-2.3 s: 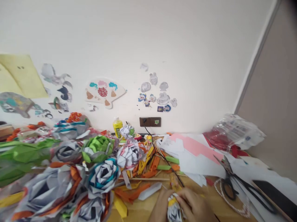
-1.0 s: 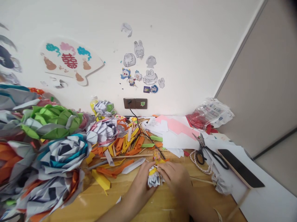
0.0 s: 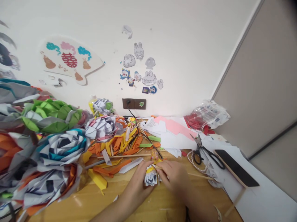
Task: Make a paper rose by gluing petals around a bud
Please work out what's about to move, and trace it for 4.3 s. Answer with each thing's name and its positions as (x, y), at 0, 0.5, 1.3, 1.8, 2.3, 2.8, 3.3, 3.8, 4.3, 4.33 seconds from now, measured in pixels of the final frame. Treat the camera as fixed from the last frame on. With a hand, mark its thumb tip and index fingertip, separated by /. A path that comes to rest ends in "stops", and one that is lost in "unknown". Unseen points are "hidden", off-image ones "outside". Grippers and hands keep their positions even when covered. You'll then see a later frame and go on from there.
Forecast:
wooden stick with white paper flower: (193, 175) (193, 177) (196, 185) (197, 182) (196, 184) (198, 187) (194, 176) (195, 174) (193, 166) (192, 166)
left hand: (151, 181)/(155, 163) (152, 179)/(148, 163) (151, 181)/(152, 167) (152, 180)/(153, 167) (152, 180)/(154, 167) (152, 180)/(154, 166) (152, 181)/(153, 165) (158, 184)/(154, 165) (158, 189)/(156, 163) (158, 189)/(156, 163)
right hand: (159, 167)/(156, 169) (161, 167)/(157, 164) (157, 170)/(156, 173) (157, 172)/(154, 172) (156, 169)/(156, 171) (156, 168)/(156, 169) (157, 168)/(156, 165) (162, 165)/(159, 161) (156, 180)/(156, 179) (157, 179)/(156, 178)

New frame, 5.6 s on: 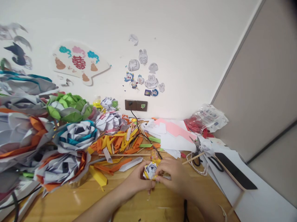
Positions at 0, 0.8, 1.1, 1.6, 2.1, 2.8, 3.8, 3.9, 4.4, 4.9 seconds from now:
wooden stick with white paper flower: (187, 162) (187, 162) (187, 163) (188, 165) (189, 176) (191, 177) (185, 165) stops
left hand: (158, 186)/(157, 169) (159, 192)/(155, 164) (157, 188)/(154, 171) (155, 190)/(154, 173) (157, 181)/(153, 163) (156, 188)/(154, 168) (155, 183)/(152, 163) (155, 185)/(153, 164) (155, 187)/(154, 168) (154, 188)/(154, 166)
right hand: (155, 178)/(156, 177) (156, 172)/(157, 176) (155, 174)/(156, 179) (154, 177)/(153, 179) (158, 170)/(154, 168) (155, 177)/(155, 176) (159, 174)/(152, 175) (156, 174)/(153, 176) (156, 173)/(155, 177) (155, 176)/(154, 178)

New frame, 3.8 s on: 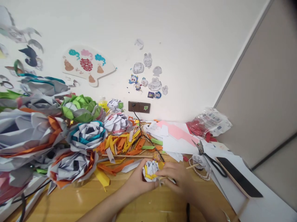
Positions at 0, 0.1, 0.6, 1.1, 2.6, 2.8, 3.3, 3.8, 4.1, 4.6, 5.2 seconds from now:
wooden stick with white paper flower: (189, 168) (189, 168) (189, 169) (190, 170) (194, 183) (198, 183) (192, 182) (194, 191) (195, 192) (194, 182) (198, 181)
left hand: (158, 185)/(155, 165) (158, 187)/(156, 166) (158, 190)/(157, 170) (157, 190)/(157, 168) (154, 177)/(153, 162) (153, 177)/(152, 162) (152, 179)/(153, 163) (152, 178)/(152, 163) (151, 180)/(153, 163) (152, 180)/(154, 164) (153, 178)/(153, 164)
right hand: (162, 176)/(155, 177) (160, 176)/(156, 178) (159, 175)/(157, 179) (158, 178)/(157, 180) (157, 173)/(154, 177) (157, 173)/(157, 180) (154, 175)/(154, 178) (154, 174)/(154, 179) (155, 179)/(155, 179) (156, 176)/(154, 181) (158, 181)/(152, 182)

